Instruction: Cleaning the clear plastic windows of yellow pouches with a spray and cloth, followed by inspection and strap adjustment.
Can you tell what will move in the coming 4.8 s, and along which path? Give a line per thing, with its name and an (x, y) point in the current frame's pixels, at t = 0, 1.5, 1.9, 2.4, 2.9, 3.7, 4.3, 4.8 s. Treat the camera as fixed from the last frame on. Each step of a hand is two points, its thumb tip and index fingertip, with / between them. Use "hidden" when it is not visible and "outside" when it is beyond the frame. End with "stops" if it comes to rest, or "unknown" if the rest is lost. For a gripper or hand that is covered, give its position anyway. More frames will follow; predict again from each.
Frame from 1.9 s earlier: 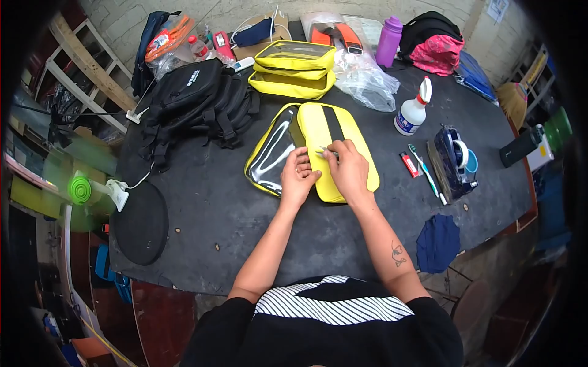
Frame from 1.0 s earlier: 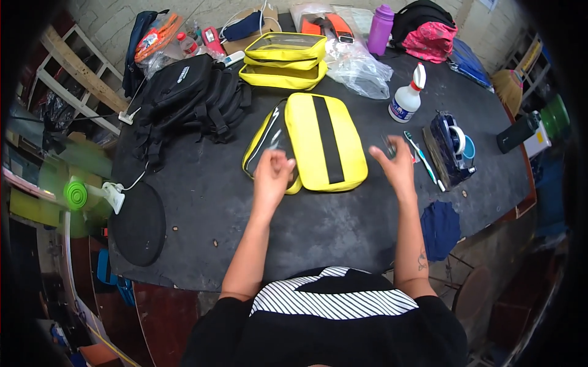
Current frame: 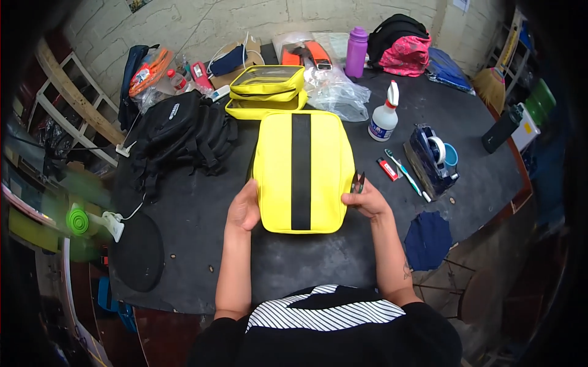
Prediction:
yellow pouch with clear window and black strap: (301, 172) (324, 140) (327, 71) (289, 160) (279, 152) (301, 164) (331, 208) (326, 212)
green-handled thread snips: (357, 183) hidden (369, 175) stops
navy blue cloth: (427, 240) (427, 240) (427, 240) (427, 240) (427, 240) (427, 240) (433, 233) (416, 236)
left hand: (253, 178)/(269, 170) (278, 119)/(294, 107) (293, 81)/(287, 53) (256, 174)/(263, 173) (242, 169)/(250, 173) (286, 195)/(291, 196) (334, 240)/(334, 216) (324, 226)/(320, 201)
right hand: (341, 197)/(332, 174) (379, 157)/(373, 126) (355, 128)/(359, 88) (346, 188)/(348, 157) (318, 151)/(314, 146) (388, 173)/(383, 175) (420, 235)/(428, 221) (421, 227)/(426, 217)

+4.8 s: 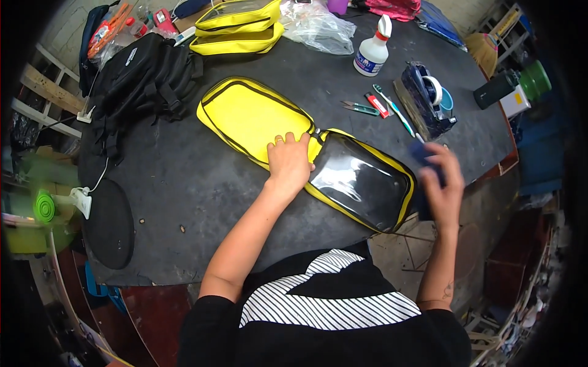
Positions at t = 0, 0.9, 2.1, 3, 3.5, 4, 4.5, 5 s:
yellow pouch with clear window and black strap: (311, 151) (304, 144) (302, 142) (296, 138) (296, 138) (296, 138) (296, 138) (302, 142)
navy blue cloth: (425, 179) (342, 159) (333, 171) (253, 194) (253, 193) (252, 194) (278, 183) (362, 188)
white spray bottle: (372, 51) (372, 51) (372, 51) (420, 51) (420, 206) (379, 61) (354, 43) (354, 43)
left hand: (309, 167)/(303, 138) (302, 157)/(306, 134) (299, 141)/(286, 114) (233, 170)/(232, 158) (232, 169)/(235, 164) (230, 169)/(234, 164) (256, 167)/(252, 151) (303, 156)/(306, 126)
right hand: (425, 170)/(430, 159) (325, 170)/(336, 140) (316, 179)/(314, 161) (433, 39)/(448, 40) (392, 195)/(391, 170) (371, 40)/(392, 21) (304, 148)/(315, 84) (349, 206)/(345, 177)

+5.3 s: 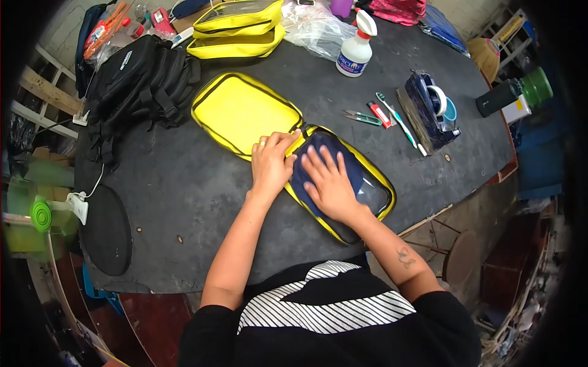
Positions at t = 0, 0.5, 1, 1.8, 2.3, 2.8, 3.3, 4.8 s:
navy blue cloth: (326, 174) (336, 177) (326, 169) (333, 184) (352, 208) (318, 180) (317, 184) (320, 177)
left hand: (294, 158)/(300, 135) (295, 159)/(295, 141) (294, 158)/(294, 141) (294, 153)/(291, 140) (284, 165)/(292, 142) (273, 170)/(290, 145) (280, 160)/(288, 143) (277, 166)/(286, 145)
right hand: (308, 186)/(304, 160) (316, 184)/(318, 152) (311, 160)/(316, 136) (314, 204)/(300, 189) (349, 232)/(325, 220) (298, 188)/(285, 168) (297, 192)/(285, 168) (295, 180)/(308, 150)

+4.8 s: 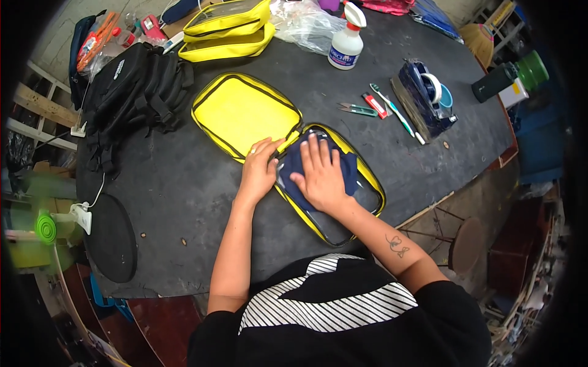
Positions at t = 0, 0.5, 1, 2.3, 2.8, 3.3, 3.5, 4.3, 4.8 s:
yellow pouch with clear window and black strap: (287, 151) (288, 150) (288, 150) (291, 151) (290, 117) (277, 131) (277, 133) (273, 136) (276, 127)
navy blue cloth: (319, 171) (349, 193) (329, 181) (327, 164) (463, 126) (289, 121) (279, 99) (267, 102) (272, 150)
left hand: (276, 162)/(283, 141) (275, 160)/(284, 140) (272, 157)/(282, 138) (295, 185)/(293, 165) (263, 142)/(275, 142) (240, 137)/(244, 146) (243, 136)/(244, 143) (240, 138)/(243, 146) (235, 140)/(244, 145)
right hand: (294, 175)/(305, 144) (353, 226)/(322, 199) (300, 192)/(302, 160) (324, 149)/(317, 132) (473, 111)/(471, 96) (272, 133)/(265, 110) (263, 105)/(264, 81) (254, 116)/(243, 102) (251, 157)/(258, 132)

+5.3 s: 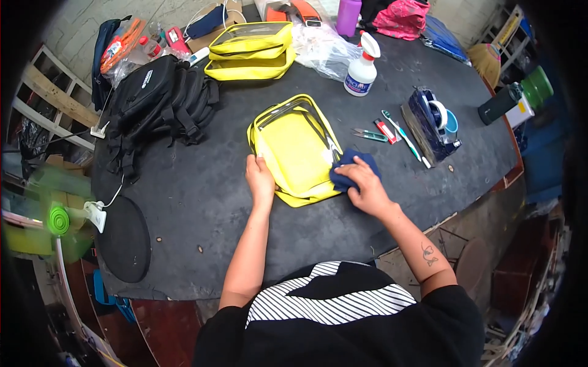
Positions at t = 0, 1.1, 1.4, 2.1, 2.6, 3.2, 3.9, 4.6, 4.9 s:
yellow pouch with clear window and black strap: (296, 151) (319, 123) (324, 175) (318, 172) (319, 173) (319, 171) (319, 171) stops
green-handled thread snips: (370, 135) (370, 135) (370, 135) (370, 135) (370, 135) (379, 122) (338, 153) (327, 137) (324, 136)
navy blue cloth: (356, 172) (397, 178) stops
left hand: (258, 154)/(261, 163) (296, 183)/(293, 154) (289, 195)/(298, 188) (282, 194)/(292, 188) (295, 192)/(294, 180) (292, 192)/(293, 178) (305, 173)/(296, 170) (304, 169)/(292, 168) (305, 166)/(293, 167)
right hand: (356, 189)/(339, 171) (362, 157)/(367, 143) (374, 149)/(371, 146) (385, 139)/(385, 137) (403, 143)/(403, 138) (381, 129)/(384, 126) (335, 165)/(341, 155) (318, 162)/(332, 138) (317, 161)/(331, 138)

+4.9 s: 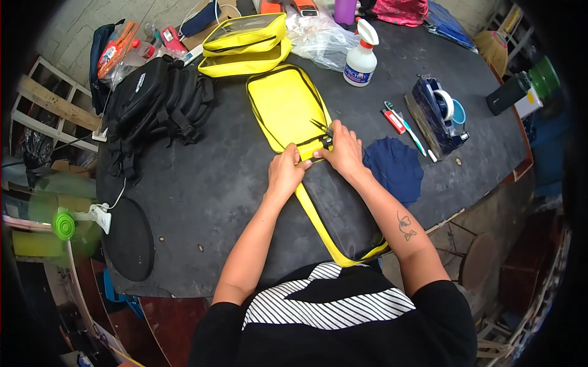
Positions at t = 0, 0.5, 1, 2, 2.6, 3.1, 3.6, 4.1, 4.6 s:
yellow pouch with clear window and black strap: (317, 161) (314, 161) (316, 150) (311, 93) (308, 100) (301, 121) (296, 122) (287, 106) (304, 109)
green-handled thread snips: (323, 128) (322, 127) (384, 133) hidden hidden hidden hidden hidden hidden
left hand: (306, 160)/(293, 161) (290, 157)/(288, 149) (298, 181)/(295, 166) (256, 97)/(278, 89) (248, 78)/(267, 84) (248, 89)/(264, 105) (304, 96)/(289, 117) (209, 49)/(225, 69) (295, 97)/(300, 100)
right hand: (318, 155)/(332, 130) (317, 155)/(332, 129) (381, 147)/(384, 119) (378, 94)/(360, 100) (379, 102)/(360, 83) (391, 73)/(375, 81) (332, 97)/(360, 77) (361, 100)/(336, 109) (359, 61)/(339, 60)

